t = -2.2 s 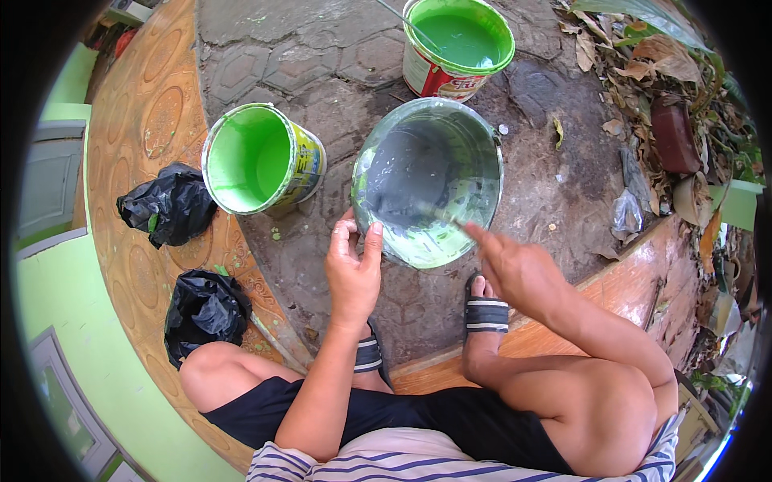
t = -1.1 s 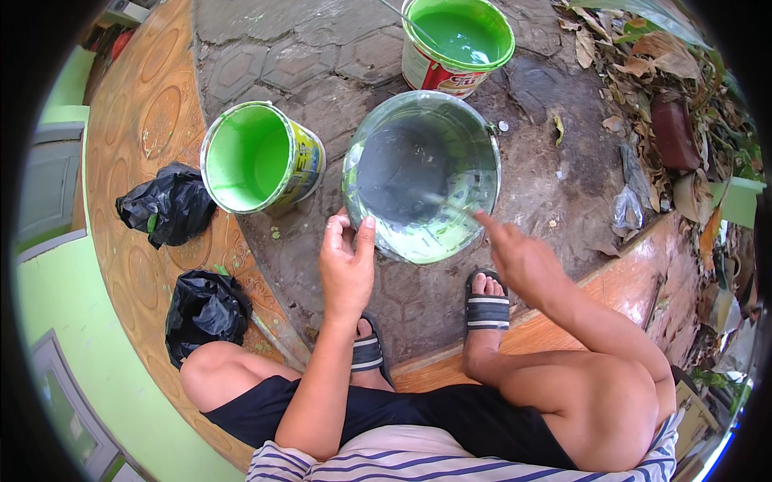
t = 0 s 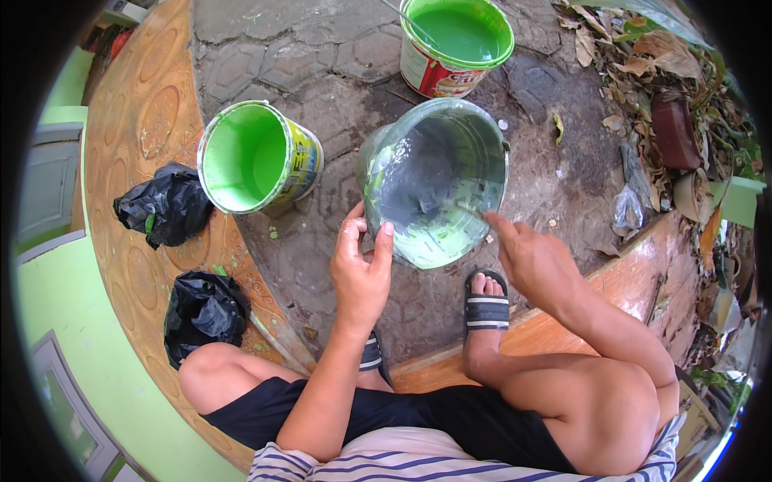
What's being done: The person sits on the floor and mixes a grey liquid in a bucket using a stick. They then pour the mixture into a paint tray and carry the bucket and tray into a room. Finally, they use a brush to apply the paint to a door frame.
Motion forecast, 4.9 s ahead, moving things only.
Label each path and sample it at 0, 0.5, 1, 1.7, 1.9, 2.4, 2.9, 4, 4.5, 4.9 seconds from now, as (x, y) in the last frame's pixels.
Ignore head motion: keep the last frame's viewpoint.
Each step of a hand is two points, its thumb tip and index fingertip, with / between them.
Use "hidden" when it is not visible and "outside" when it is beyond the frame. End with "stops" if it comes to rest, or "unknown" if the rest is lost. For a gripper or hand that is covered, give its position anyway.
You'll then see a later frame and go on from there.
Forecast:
paint-stained grey-green bucket: (433, 183) (433, 183) (432, 182) (420, 177) (403, 174) (422, 177) (424, 179) (429, 182) (421, 161) (422, 164)
wooden stirring stick: (475, 213) (470, 213) (469, 210) (486, 199) (492, 183) (489, 169) (481, 181) (474, 202) (467, 202) (481, 173)
left hand: (389, 225)/(378, 215) (387, 224)/(379, 215) (386, 225)/(375, 217) (368, 219)/(365, 225) (347, 217)/(350, 222) (365, 222)/(372, 227) (371, 225)/(377, 233) (350, 189)/(352, 195) (361, 183)/(353, 188) (365, 191)/(352, 189)
right hand: (513, 247)/(502, 211) (511, 244)/(498, 207) (511, 243)/(497, 207) (519, 229)/(508, 198) (531, 220)/(521, 190) (527, 209)/(518, 182) (519, 218)/(508, 194) (508, 226)/(492, 201) (506, 231)/(490, 207) (510, 209)/(503, 184)

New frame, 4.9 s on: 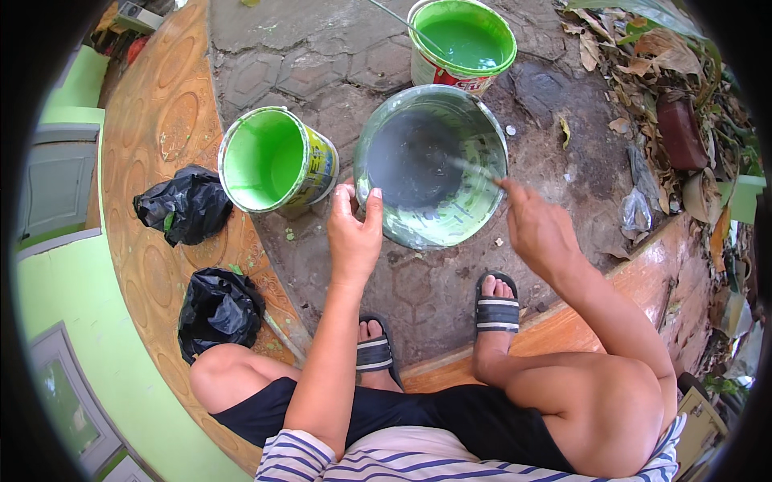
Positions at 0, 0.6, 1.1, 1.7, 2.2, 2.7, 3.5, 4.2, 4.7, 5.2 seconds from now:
wooden stirring stick: (487, 175) (484, 178) (467, 189) (490, 187) (489, 196) (490, 198) (483, 195) (481, 198) (497, 187) (505, 174)
left hand: (376, 193)/(365, 191) (384, 193)/(373, 192) (386, 194)/(375, 193) (392, 193)/(379, 186) (398, 191)/(384, 189) (398, 191)/(384, 185) (398, 190)/(383, 186) (373, 192)/(371, 201) (389, 204)/(391, 211) (384, 199)/(386, 209)
right hand: (516, 209)/(508, 185) (511, 215)/(501, 193) (498, 219)/(488, 197) (517, 226)/(507, 193) (524, 228)/(512, 195) (527, 227)/(513, 194) (524, 224)/(509, 193) (504, 228)/(496, 201) (504, 195)/(504, 183) (516, 182)/(523, 182)

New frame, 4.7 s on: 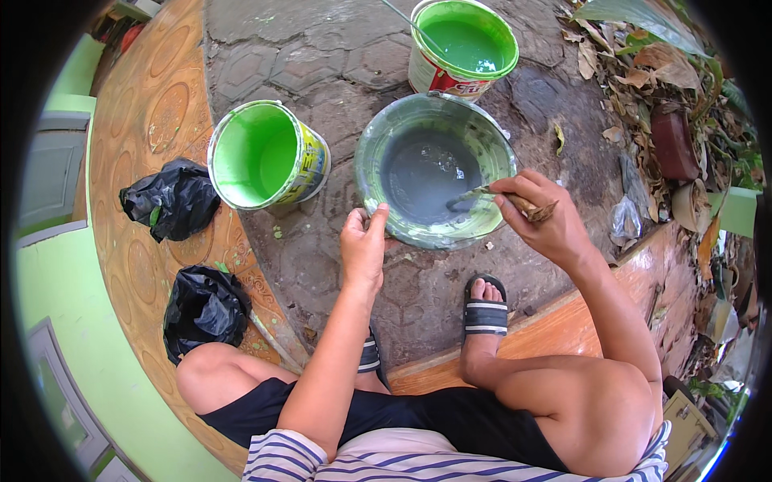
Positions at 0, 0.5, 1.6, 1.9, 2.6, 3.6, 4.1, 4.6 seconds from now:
paint-stained grey-green bucket: (434, 171) (436, 170) (434, 168) (433, 168) (432, 158) (435, 156) (437, 154) (423, 163)
wooden stirring stick: (495, 192) (503, 179) (464, 202) (464, 184) (494, 172) (483, 179) (493, 170) (472, 219)
left hand: (383, 204)/(383, 211) (378, 199)/(378, 208) (381, 207)/(382, 214) (381, 206)/(382, 212) (386, 197)/(377, 200) (390, 195)/(376, 179) (393, 190)/(377, 170) (378, 201)/(365, 191)
right hand: (502, 200)/(502, 188) (513, 187)/(520, 188) (477, 209)/(487, 209) (473, 198)/(482, 200) (502, 186)/(513, 186) (491, 198)/(502, 196) (495, 184)/(507, 185) (481, 218)/(492, 216)

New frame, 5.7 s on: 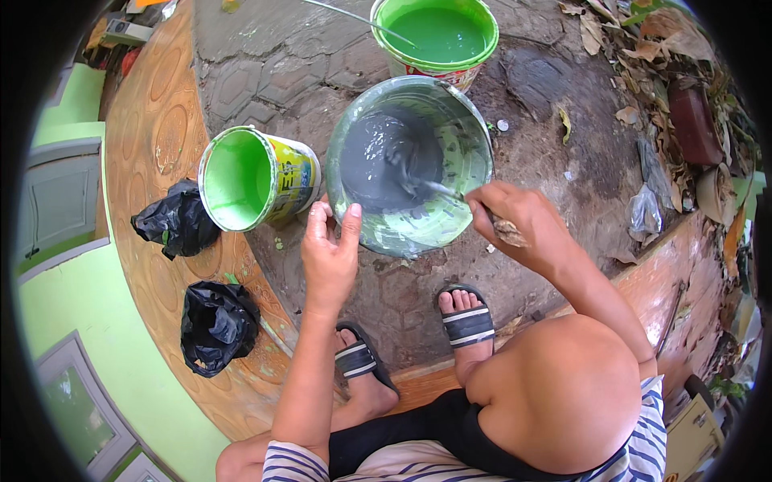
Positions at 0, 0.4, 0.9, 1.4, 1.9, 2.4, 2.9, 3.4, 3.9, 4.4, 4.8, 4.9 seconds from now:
wooden stirring stick: (462, 199) (461, 202) (436, 203) (427, 196) (459, 190) (468, 201) (468, 191) (449, 218) (471, 177) (460, 210) (485, 188) (500, 184)
left hand: (357, 209)/(350, 208) (358, 207)/(350, 206) (346, 201)/(341, 213) (351, 202)/(345, 211) (353, 202)/(344, 208) (361, 195)/(348, 182) (357, 195)/(343, 183) (355, 192)/(343, 185) (355, 189)/(343, 183) (359, 190)/(345, 178) (364, 189)/(348, 195) unknown
right hand: (481, 205)/(482, 197) (478, 208)/(476, 200) (459, 213)/(454, 204) (448, 214)/(444, 206) (474, 213)/(473, 204) (478, 215)/(483, 210) (476, 208)/(480, 205) (465, 219)/(470, 219) (482, 186)/(489, 185) (471, 210)/(476, 207) (501, 191)/(500, 190) (518, 188)/(516, 184)

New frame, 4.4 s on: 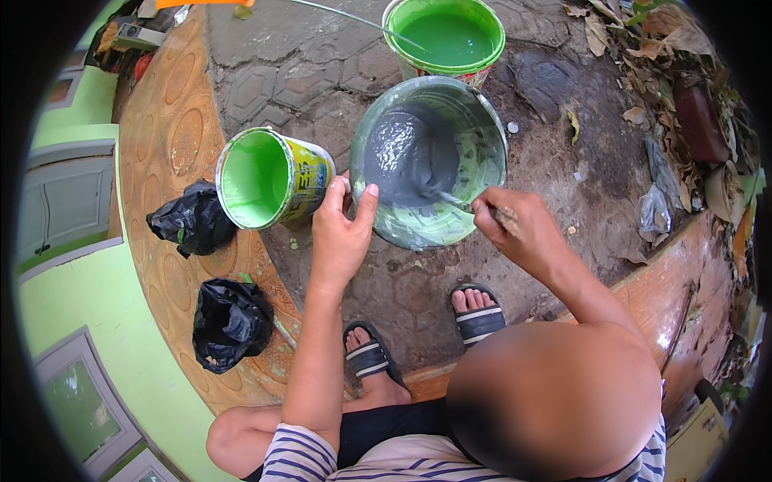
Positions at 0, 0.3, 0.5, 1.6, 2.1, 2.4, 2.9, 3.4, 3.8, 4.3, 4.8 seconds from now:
paint-stained grey-green bucket: (428, 163) (427, 165) (425, 164) (410, 163) (422, 167) (427, 169) (429, 169) (434, 170) (437, 170) (411, 162) (339, 116)
wooden stirring stick: (470, 207) (495, 186) (508, 181) (485, 177) (507, 172) (498, 180) (485, 171) (462, 199) (473, 210) (466, 179) (400, 79)
left hand: (374, 188)/(360, 178) (378, 188)/(363, 194) unknown
right hand: (481, 207)/(486, 205) (509, 187)/(509, 187) (526, 184)/(524, 181) (502, 183)/(502, 175) (529, 178)/(529, 169) (513, 186)/(515, 179) (495, 188)/(495, 186) (484, 207)/(483, 203) (494, 215)/(494, 209) (484, 198)/(481, 190) (427, 89)/(417, 80)

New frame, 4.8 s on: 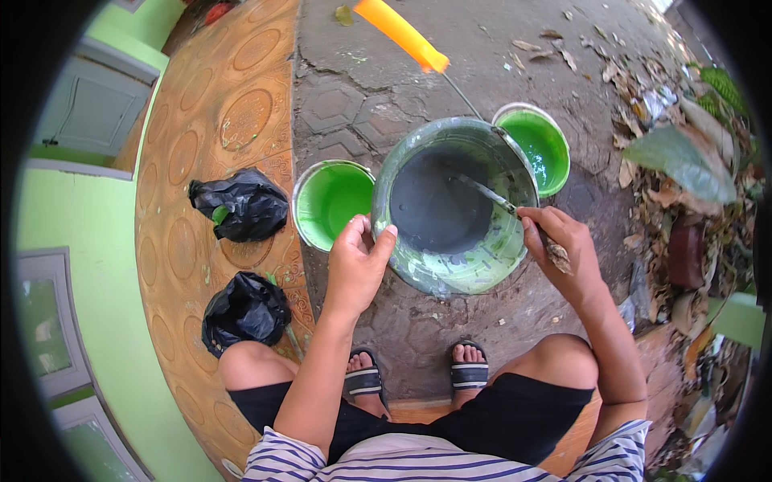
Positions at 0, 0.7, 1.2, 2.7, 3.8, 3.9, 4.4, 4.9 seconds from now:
paint-stained grey-green bucket: (455, 206) (44, 327) hidden hidden outside outside outside outside
wooden stirring stick: (514, 211) hidden hidden hidden outside outside outside outside
left hand: (393, 228)/(386, 233) (94, 436)/(116, 438) unknown

